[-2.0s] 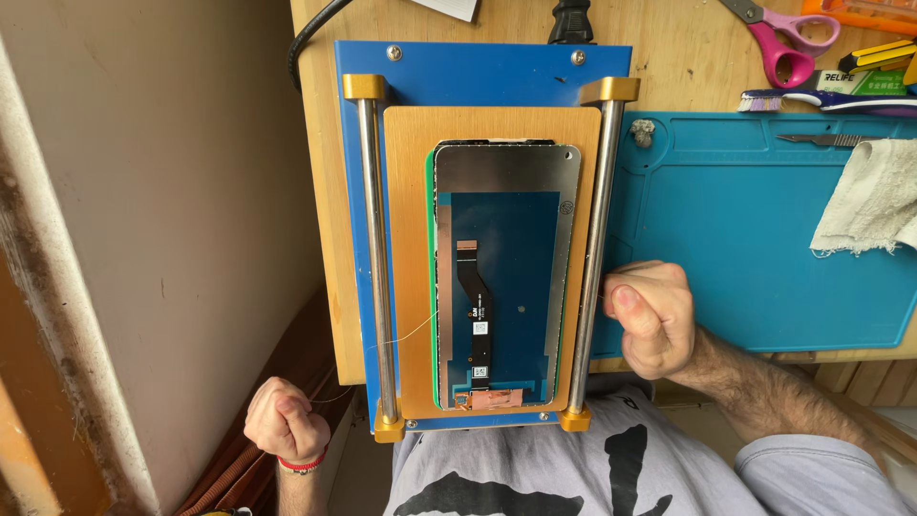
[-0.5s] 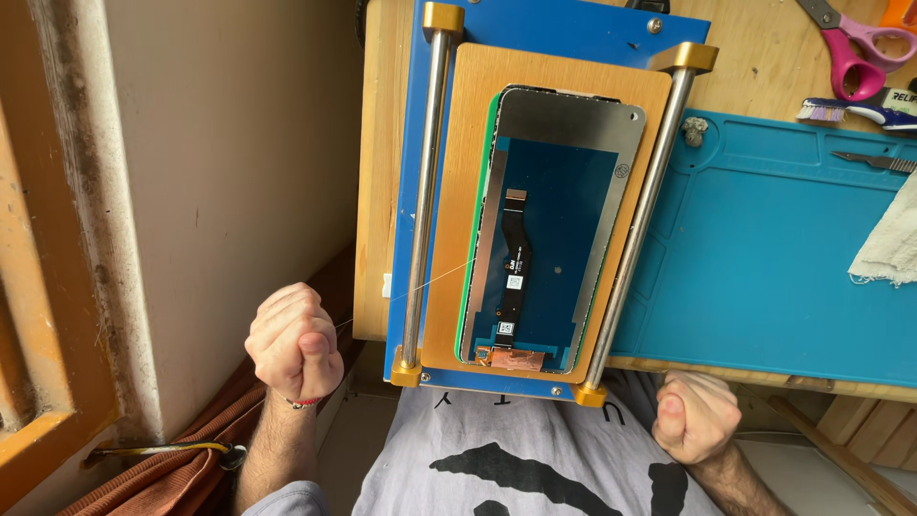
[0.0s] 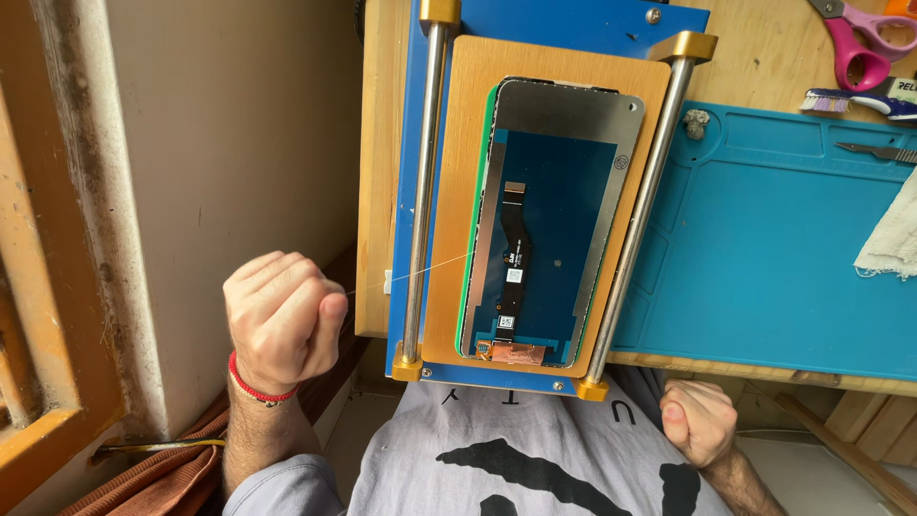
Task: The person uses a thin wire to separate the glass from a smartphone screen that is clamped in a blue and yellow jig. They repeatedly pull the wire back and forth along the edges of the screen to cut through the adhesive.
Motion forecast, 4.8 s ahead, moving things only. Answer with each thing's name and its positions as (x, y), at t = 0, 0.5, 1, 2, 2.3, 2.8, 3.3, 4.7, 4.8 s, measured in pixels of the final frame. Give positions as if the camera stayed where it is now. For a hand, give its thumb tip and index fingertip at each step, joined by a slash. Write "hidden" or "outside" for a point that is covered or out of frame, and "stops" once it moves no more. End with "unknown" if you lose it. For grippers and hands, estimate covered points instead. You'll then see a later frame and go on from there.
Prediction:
thin gold cutting wire: (437, 265) (427, 257) (430, 255) (444, 274) (445, 281) (448, 287) (444, 293) (433, 291) (431, 293)
small white wire spool: hidden hidden hidden (341, 326) (339, 349) (332, 380) (303, 405) hidden hidden
left hand: (332, 294)/(320, 317) (324, 270)/(360, 261) (337, 258)/(346, 270) (373, 287)/(363, 313) (368, 313)/(364, 333) (355, 344)/(355, 372) (321, 369)/(324, 398) (260, 322)/(289, 352) (259, 318)/(288, 348)
right hand: (673, 402)/(672, 423) (675, 407)/(676, 429) (677, 413)/(678, 435) (705, 402)/(697, 433) (727, 381)/(724, 421) (735, 315)/(735, 363) (723, 272)/(727, 322) (661, 330)/(657, 357) (658, 339)/(665, 367)

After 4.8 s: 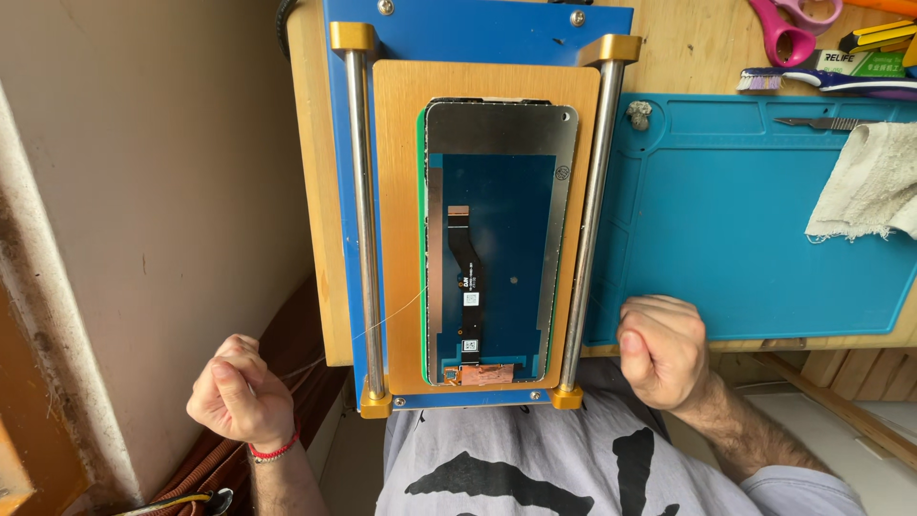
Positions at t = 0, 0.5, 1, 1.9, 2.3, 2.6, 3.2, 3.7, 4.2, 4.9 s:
thin gold cutting wire: (397, 312) (388, 318) (365, 313) (348, 302) (353, 307) (367, 306) (390, 310) (405, 316) (414, 315) (418, 325)
left hand: (219, 362)/(256, 387) (224, 361)/(259, 380) (271, 341)/(291, 361) (318, 312)/(320, 323) (330, 299)/(324, 337) (335, 317)/(329, 341) (328, 354)/(330, 374) (313, 388)/(324, 407) (288, 410)/(306, 429) (291, 442)/(304, 441)
right hand: (627, 332)/(638, 357) (624, 366)/(641, 393) (629, 389)/(641, 412) (631, 401)/(645, 419) (622, 389)/(639, 412) (626, 390)/(637, 410) (676, 376)/(685, 412) (678, 329)/(687, 369) (669, 288)/(677, 330) (622, 298)/(634, 329)

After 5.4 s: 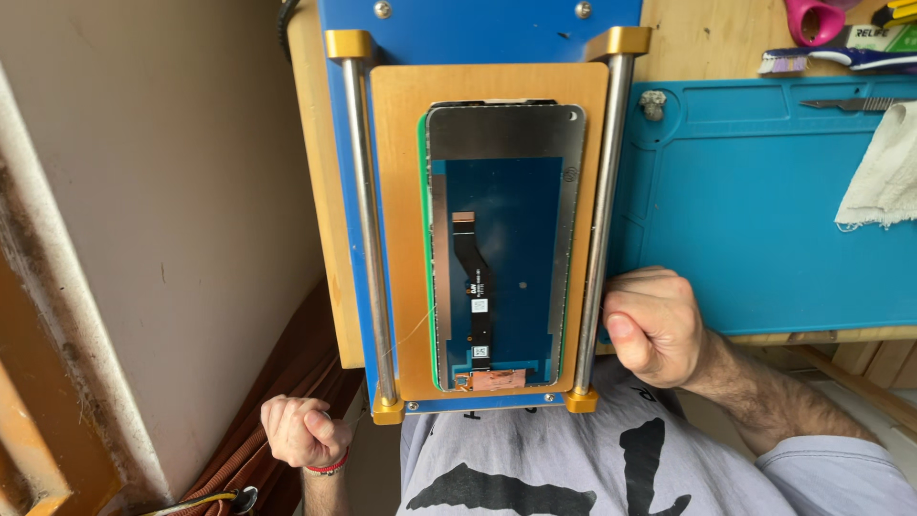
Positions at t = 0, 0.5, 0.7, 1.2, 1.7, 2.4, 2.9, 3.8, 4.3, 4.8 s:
thin gold cutting wire: (408, 334) (395, 335) (390, 339) (368, 333) (363, 326) (363, 325) (374, 322) (402, 325) (405, 336) (442, 338)
left hand: (306, 414)/(327, 412) (299, 398)/(317, 395) (299, 387)/(317, 382) (284, 374)/(305, 365) (298, 358)/(322, 365) (327, 342)/(337, 364) (334, 364)/(336, 376) (320, 407)/(333, 410) (317, 444)/(331, 437) (318, 464)/(327, 453)
right hand: (615, 317)/(634, 337) (615, 347)/(629, 360) (624, 370)/(635, 382) (637, 392)/(651, 410) (652, 417)/(674, 438) (647, 406)/(674, 427) (666, 397)/(691, 422) (687, 324)/(706, 359) (654, 293)/(673, 328) (631, 304)/(657, 336)

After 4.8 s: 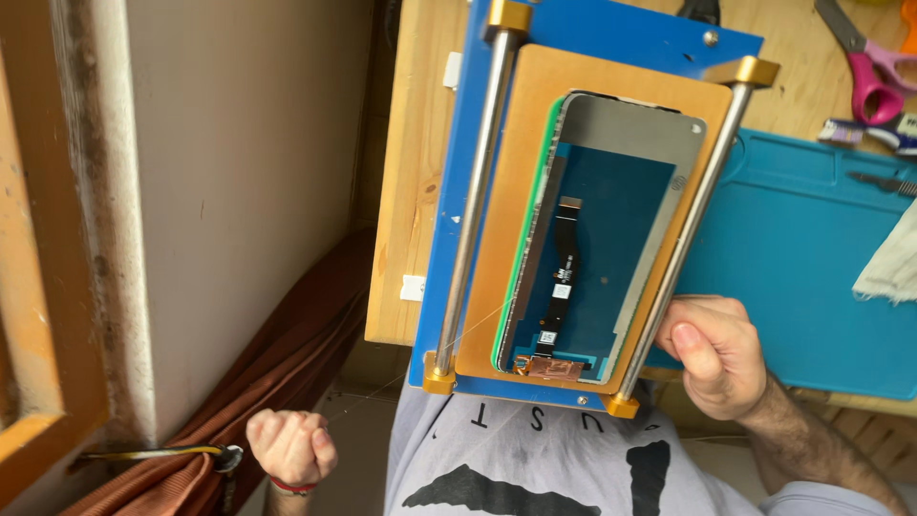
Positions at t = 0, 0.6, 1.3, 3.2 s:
thin gold cutting wire: (473, 328) (515, 316) (504, 348) hidden
small white wire spool: hidden (311, 371) (291, 343) (393, 303)
left hand: (316, 434)/(322, 426) (303, 379)/(306, 363) (258, 335)/(290, 348) (415, 306)/(406, 298)
right hand: (680, 324)/(691, 361) (698, 321)/(695, 355) (692, 361)/(697, 396) unknown

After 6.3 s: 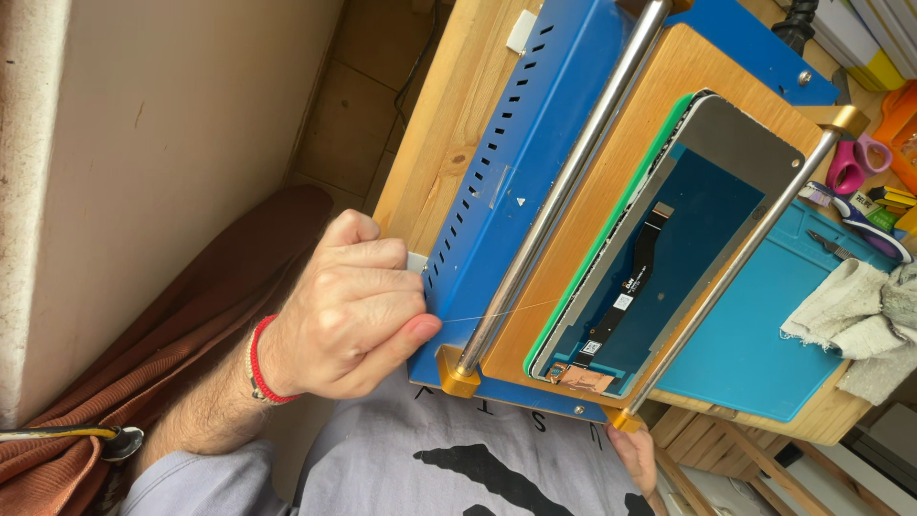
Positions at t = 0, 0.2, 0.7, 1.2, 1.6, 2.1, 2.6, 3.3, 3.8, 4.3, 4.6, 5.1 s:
thin gold cutting wire: (504, 311) (512, 315) (515, 321) (512, 318) (510, 320) (510, 322) (454, 317) (407, 305) (411, 299) (407, 297) (415, 299) (455, 292)
small white wire spool: hidden hidden hidden hidden hidden hidden (253, 372) (278, 328) (315, 310) (377, 322) hidden hidden
left hand: (434, 316)/(380, 335) (404, 328)/(359, 343) (332, 385)/(307, 397) (290, 386)/(283, 391) (263, 384)/(266, 389) (228, 395)/(234, 397) (234, 366)/(245, 375) (264, 313)/(269, 327) (310, 289)/(297, 310) (404, 290)/(340, 317) (457, 296)/(383, 307) (451, 283)/(391, 304)

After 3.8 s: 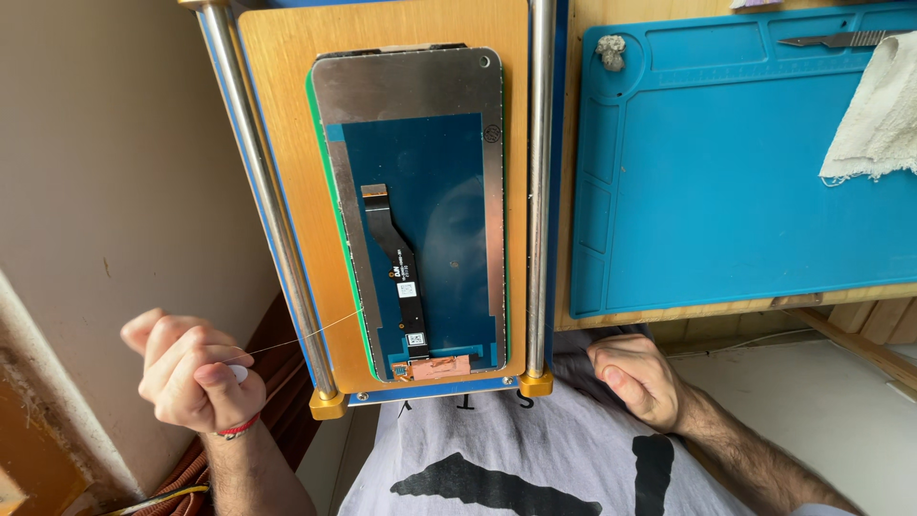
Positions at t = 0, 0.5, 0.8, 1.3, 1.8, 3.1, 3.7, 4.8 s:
thin gold cutting wire: (327, 327) (322, 327) (339, 323) (416, 288) (477, 299) (470, 313) (460, 318) (384, 344)
small white wire spool: (236, 373) (232, 380) hidden hidden hidden (287, 458) (261, 467) (267, 432)
left hand: (197, 366)/(240, 373) (210, 355)/(222, 381) (219, 354)/(230, 367) (238, 335)/(233, 362) (276, 373)/(273, 388) (280, 434)/(286, 457) (263, 442)/(266, 464) (263, 409)/(272, 438)
right hand: (611, 369)/(620, 388) (620, 380)/(638, 401) (630, 376)/(649, 397) (657, 358)/(666, 375) (689, 350)/(705, 370) (695, 275)/(708, 312) (663, 256)/(651, 261) (561, 302)/(585, 321)

